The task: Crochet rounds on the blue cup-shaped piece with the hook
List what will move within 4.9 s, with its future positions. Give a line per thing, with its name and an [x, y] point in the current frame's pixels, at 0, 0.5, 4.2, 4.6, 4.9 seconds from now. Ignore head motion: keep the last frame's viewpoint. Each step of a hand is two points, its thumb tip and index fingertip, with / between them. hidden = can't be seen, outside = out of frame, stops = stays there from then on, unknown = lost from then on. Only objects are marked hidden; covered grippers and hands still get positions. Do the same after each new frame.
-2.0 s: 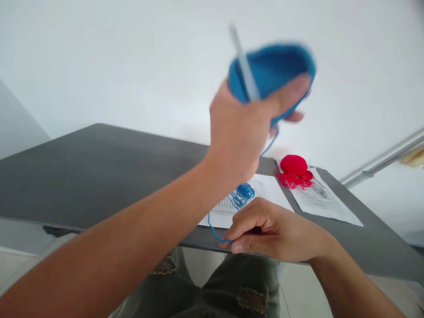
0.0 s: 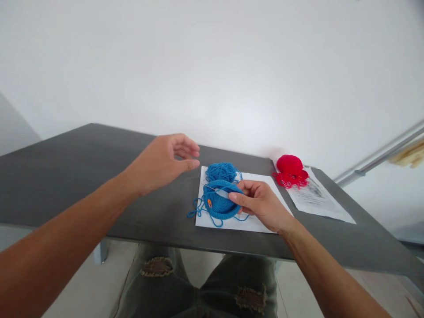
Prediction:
blue cup-shaped crochet piece: [221, 200] [208, 200] [203, 63] [225, 203] [212, 210]
white-handled crochet hook: [225, 194] [207, 193] [217, 73] [232, 211] [220, 218]
left hand: [204, 168]/[200, 159] [228, 190]/[212, 183] [223, 64]/[245, 62] [247, 197]/[232, 185] [235, 206]/[223, 194]
right hand: [228, 194]/[234, 200] [214, 197]/[222, 205] outside outside/[181, 316] [228, 293]/[195, 294]

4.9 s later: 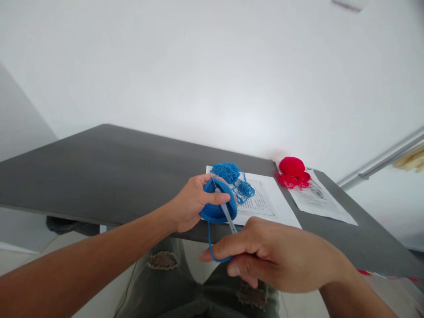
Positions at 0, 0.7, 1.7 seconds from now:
blue cup-shaped crochet piece: [217, 201] [215, 240] [218, 203]
white-handled crochet hook: [225, 208] [212, 250] [217, 210]
left hand: [239, 198]/[228, 188] [229, 264]/[227, 231] [212, 187]/[217, 170]
right hand: [231, 271]/[203, 271] [226, 193]/[226, 193] [227, 192]/[236, 191]

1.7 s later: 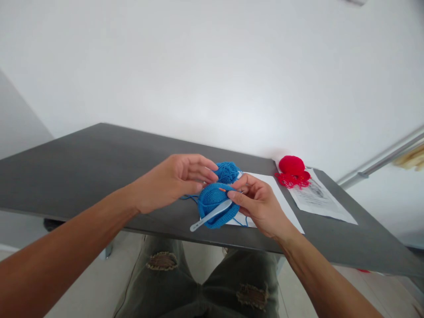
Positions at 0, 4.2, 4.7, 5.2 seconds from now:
blue cup-shaped crochet piece: [217, 205] hidden hidden [133, 151]
white-handled crochet hook: [217, 212] hidden hidden [123, 153]
right hand: [226, 193]/[235, 192] [224, 189]/[227, 188] [221, 191]/[228, 199] [211, 213]/[201, 219]

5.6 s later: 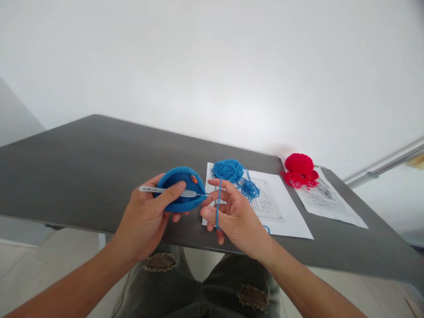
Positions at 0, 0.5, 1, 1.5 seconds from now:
blue cup-shaped crochet piece: [181, 190] [208, 198] [214, 189] [225, 196]
white-handled crochet hook: [176, 192] [198, 197] [207, 201] [216, 198]
left hand: [194, 182]/[190, 182] [194, 181]/[189, 184] [215, 202]/[218, 208] [204, 194]/[203, 202]
right hand: [194, 213]/[206, 183] [203, 193]/[215, 198] [215, 193]/[219, 200] [222, 195]/[222, 193]

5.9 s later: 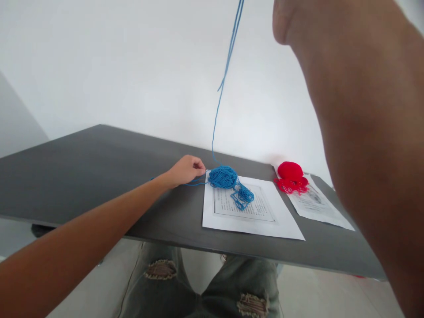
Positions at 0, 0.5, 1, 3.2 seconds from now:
left hand: [210, 167]/[208, 166] [201, 168]/[195, 170] [153, 137]/[152, 137] [232, 154]/[252, 103]

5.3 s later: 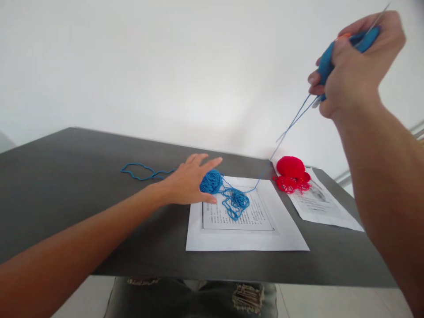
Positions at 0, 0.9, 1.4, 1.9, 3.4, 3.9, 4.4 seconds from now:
blue cup-shaped crochet piece: [344, 53] [412, 67] [342, 96] [231, 179] [238, 181] stops
white-handled crochet hook: [361, 44] outside [351, 98] [232, 178] [241, 183] stops
blue yarn ball: [210, 181] [128, 132] [44, 83] hidden [148, 134] [139, 94] [39, 16]
right hand: [343, 49]/[354, 32] [391, 61]/[407, 50] [329, 92]/[327, 82] [220, 174]/[222, 169] [189, 160]/[191, 162] [146, 146]/[157, 152] [256, 65]/[272, 112]

